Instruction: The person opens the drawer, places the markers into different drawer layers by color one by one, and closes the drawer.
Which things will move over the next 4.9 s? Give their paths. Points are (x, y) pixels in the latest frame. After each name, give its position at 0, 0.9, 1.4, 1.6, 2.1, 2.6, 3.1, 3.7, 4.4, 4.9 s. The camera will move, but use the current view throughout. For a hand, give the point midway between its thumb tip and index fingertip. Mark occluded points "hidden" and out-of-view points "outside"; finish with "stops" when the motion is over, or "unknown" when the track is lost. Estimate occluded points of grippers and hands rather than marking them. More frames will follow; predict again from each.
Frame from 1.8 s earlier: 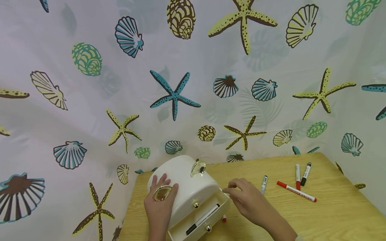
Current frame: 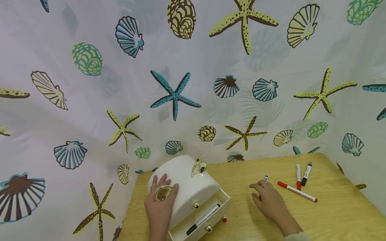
white marker with black cap: (265, 180) (261, 192) (261, 192) (262, 190) (262, 189) (262, 188) (262, 188) (261, 193) (260, 195) (258, 192)
right hand: (248, 188) (255, 187) (257, 187) (258, 187) (258, 188) (259, 190) (260, 190) (260, 188) (259, 189) (256, 187)

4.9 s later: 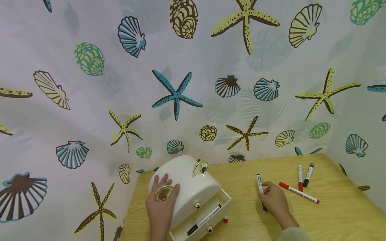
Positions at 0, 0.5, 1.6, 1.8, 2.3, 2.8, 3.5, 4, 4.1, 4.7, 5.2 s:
white marker with black cap: (261, 191) (259, 188) (254, 183) (255, 182) (255, 179) (250, 177) (243, 179) (239, 180) (238, 180) (236, 181) (233, 181)
right hand: (257, 186) (255, 183) (251, 178) (252, 176) (252, 175) (248, 175) (241, 177) (238, 179) (237, 179) (235, 181) (233, 181)

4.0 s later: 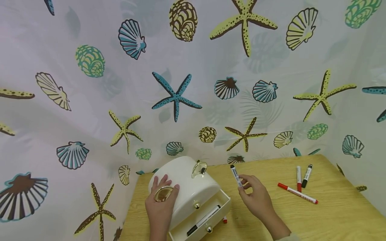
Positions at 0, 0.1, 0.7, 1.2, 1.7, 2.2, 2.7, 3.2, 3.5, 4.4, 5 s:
white marker with black cap: (238, 181) (237, 181) (235, 182) (232, 181) (229, 182) (227, 184) (225, 185) (224, 188) (222, 190) (214, 198) (202, 216)
right hand: (237, 179) (236, 180) (234, 181) (232, 182) (229, 182) (226, 183) (225, 184) (222, 186) (221, 188) (217, 194) (216, 199)

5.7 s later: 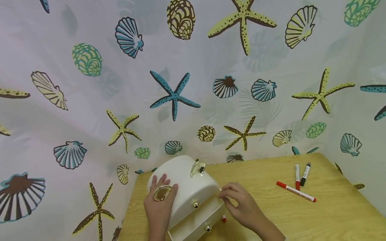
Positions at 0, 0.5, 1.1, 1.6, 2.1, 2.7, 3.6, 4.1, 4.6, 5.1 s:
right hand: (220, 195) (225, 193) (229, 192) (233, 191) (235, 191) (238, 192) (244, 191) (247, 192) (251, 191) (257, 191)

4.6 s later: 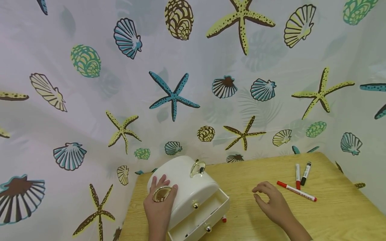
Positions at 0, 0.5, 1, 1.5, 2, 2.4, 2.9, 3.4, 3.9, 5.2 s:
right hand: (251, 191) (257, 191) (259, 191) (262, 192) (264, 191) (264, 192) (267, 189) (271, 188) (274, 188) (290, 180)

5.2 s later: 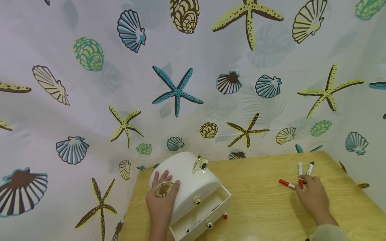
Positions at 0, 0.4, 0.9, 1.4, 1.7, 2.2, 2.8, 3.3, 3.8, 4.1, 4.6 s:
right hand: (293, 178) (302, 174) (312, 169) (309, 169) (306, 169) (304, 172) (303, 173) (301, 176) (301, 175) (305, 174) (307, 172)

